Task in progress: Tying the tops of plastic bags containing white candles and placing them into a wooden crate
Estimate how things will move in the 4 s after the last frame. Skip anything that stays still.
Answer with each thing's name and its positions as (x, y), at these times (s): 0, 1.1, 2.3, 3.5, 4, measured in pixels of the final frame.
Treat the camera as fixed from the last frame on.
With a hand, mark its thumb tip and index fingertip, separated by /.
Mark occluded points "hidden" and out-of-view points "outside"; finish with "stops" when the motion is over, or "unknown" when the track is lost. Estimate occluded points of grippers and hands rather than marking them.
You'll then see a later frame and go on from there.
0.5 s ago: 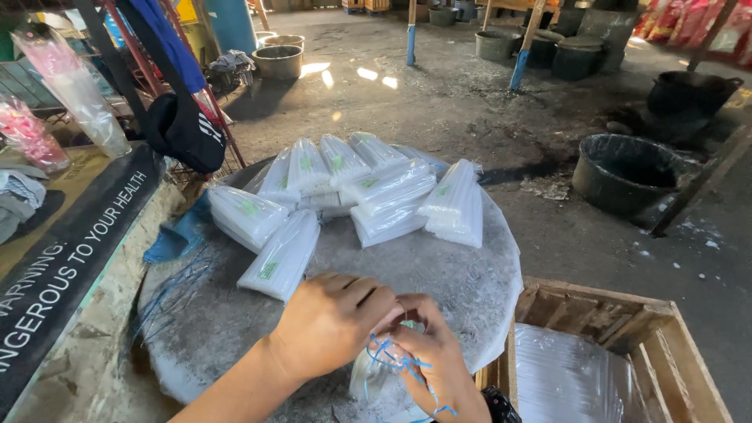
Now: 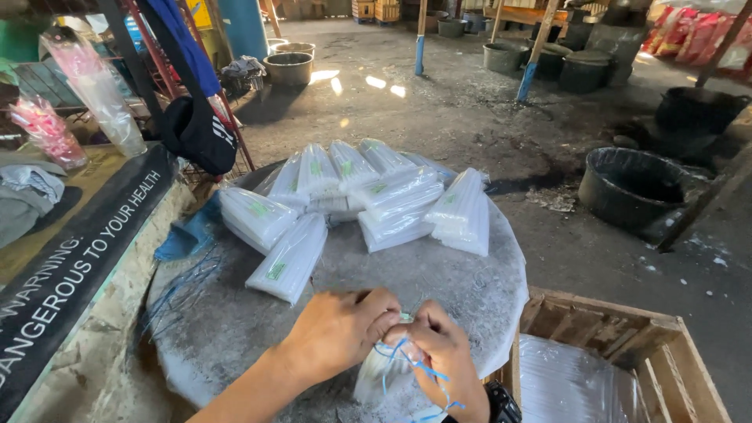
plastic bag of white candles: (378, 371) (265, 352) (362, 368) (395, 388) (385, 373)
bunch of blue tying strings: (407, 360) (296, 257) (355, 279) (386, 280) (387, 280)
left hand: (392, 315)/(383, 312) (361, 401)/(389, 405) (324, 325)/(340, 333) (405, 332)/(399, 342) (373, 332)/(375, 329)
right hand: (399, 333)/(400, 339) (275, 277)/(288, 301) (357, 289)/(364, 297) (401, 307)/(389, 331) (395, 296)/(389, 316)

